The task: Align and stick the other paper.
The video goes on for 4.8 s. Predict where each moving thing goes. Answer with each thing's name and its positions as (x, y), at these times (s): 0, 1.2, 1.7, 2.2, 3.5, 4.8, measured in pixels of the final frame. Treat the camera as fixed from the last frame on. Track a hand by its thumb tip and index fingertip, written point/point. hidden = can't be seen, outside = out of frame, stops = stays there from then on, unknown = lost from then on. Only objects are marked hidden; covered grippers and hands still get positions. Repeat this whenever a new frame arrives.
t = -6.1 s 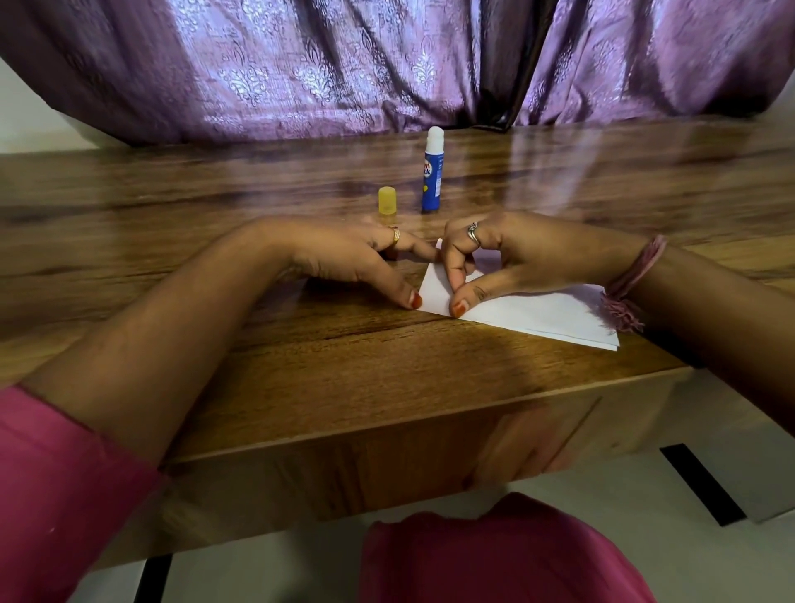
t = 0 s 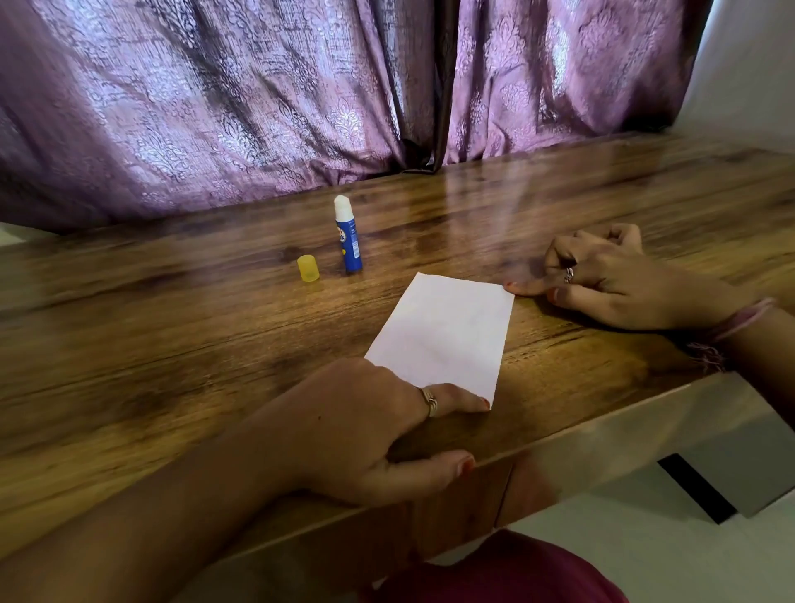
white paper sheets stuck together: (445, 333) (429, 345) (428, 345) (428, 345) (399, 345) (484, 305)
left hand: (450, 453)/(433, 411) (483, 497)/(524, 388) (487, 487)/(515, 384) (482, 472)/(514, 387) (444, 477)/(481, 399) (319, 249)/(279, 222)

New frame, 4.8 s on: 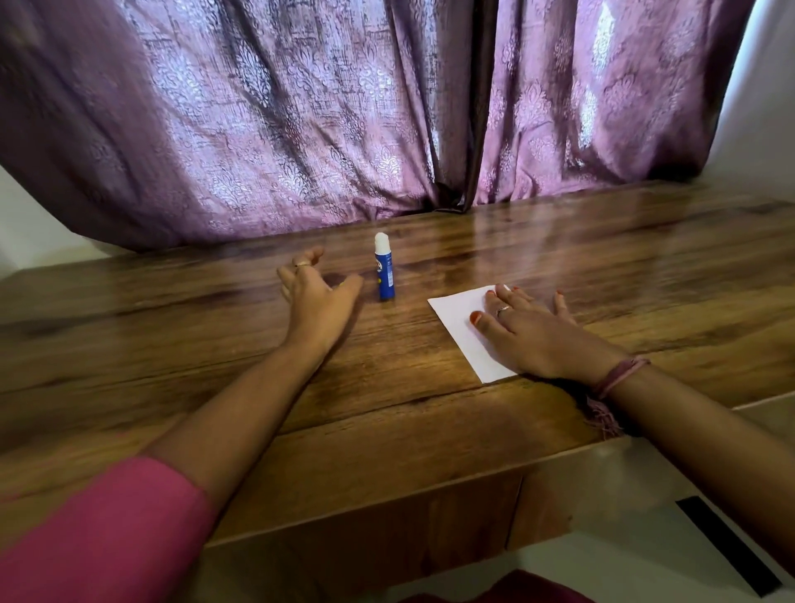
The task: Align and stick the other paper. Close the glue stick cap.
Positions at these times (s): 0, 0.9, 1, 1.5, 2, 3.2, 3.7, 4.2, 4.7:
white paper sheets stuck together: (501, 333) (479, 338) stops
blue glue stick: (384, 267) (384, 264) (382, 266) (393, 244) (385, 247) (380, 238) (383, 247) (374, 243) (379, 247)
left hand: (359, 277)/(326, 252) (323, 268)/(309, 250) (323, 268)/(309, 248) (331, 253)/(324, 229) (379, 256)/(408, 242) (378, 238)/(388, 231) (383, 263)/(400, 252) (373, 255)/(388, 247) (380, 261)/(393, 248)
right hand: (475, 311)/(484, 290) (390, 290)/(382, 276) (388, 288)/(382, 279) (389, 263)/(388, 268) (402, 274)/(376, 276) (373, 291)/(367, 288) (372, 298)/(373, 286) (385, 284)/(368, 286) (382, 291)/(369, 278)

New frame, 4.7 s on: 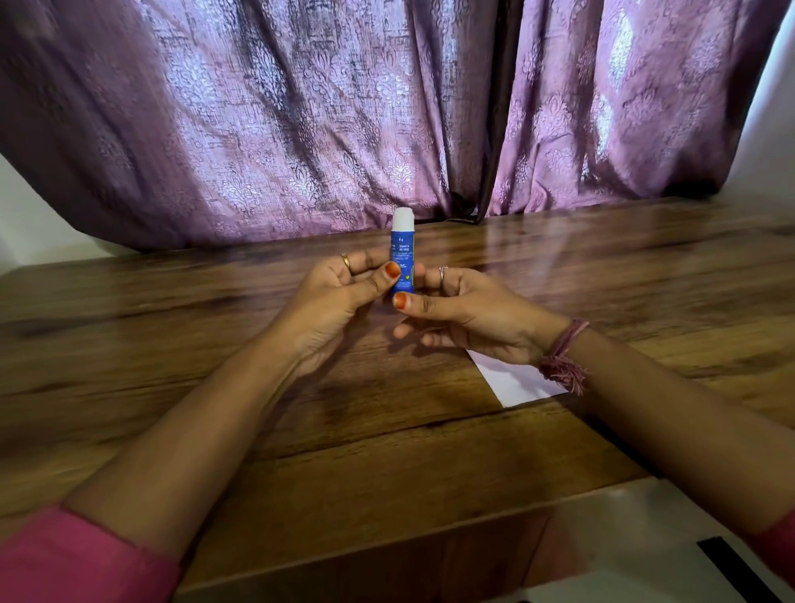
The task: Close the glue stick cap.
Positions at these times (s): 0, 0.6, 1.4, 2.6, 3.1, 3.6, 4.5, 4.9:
left hand: (398, 272)/(411, 259) (400, 275)/(419, 267) (400, 275)/(416, 263) (398, 273)/(413, 260) (399, 274)/(413, 262) (399, 273)/(412, 264) (364, 306)/(356, 268) (355, 301)/(356, 284)
right hand: (399, 304)/(385, 290) (403, 310)/(383, 296) (412, 308)/(394, 298) (402, 305)/(392, 297) (398, 306)/(406, 314) stops

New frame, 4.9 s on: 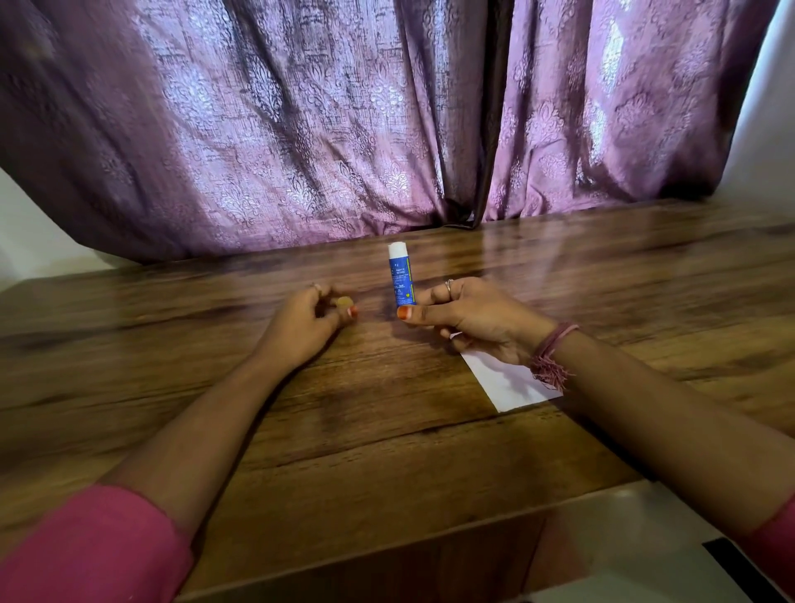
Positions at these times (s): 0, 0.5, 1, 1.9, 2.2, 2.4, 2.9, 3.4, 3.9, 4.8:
blue glue stick: (401, 280) (394, 286) (387, 295) (391, 301) (393, 303) (396, 307) (397, 302) (409, 321) (410, 330) (419, 350)
yellow glue stick cap: (345, 306) (346, 264) (361, 264) (369, 271) (371, 273) (375, 276) (383, 265) (402, 282) (401, 292) (423, 322)
left hand: (352, 309)/(353, 292) (334, 261)/(342, 259) (349, 262)/(352, 256) (367, 275)/(366, 264) (373, 280)/(370, 268) (375, 281)/(374, 268) (383, 277)/(384, 249) (398, 295)/(402, 262) (406, 305)/(404, 285) (421, 321)/(414, 321)
right hand: (398, 316)/(399, 319) (390, 330)/(413, 320) (386, 338)/(411, 325) (382, 335)/(403, 331) (386, 336)/(400, 332) (386, 338)/(403, 334) (385, 340)/(402, 321) (408, 328)/(405, 312) (407, 332)/(407, 322) (468, 295)/(467, 297)

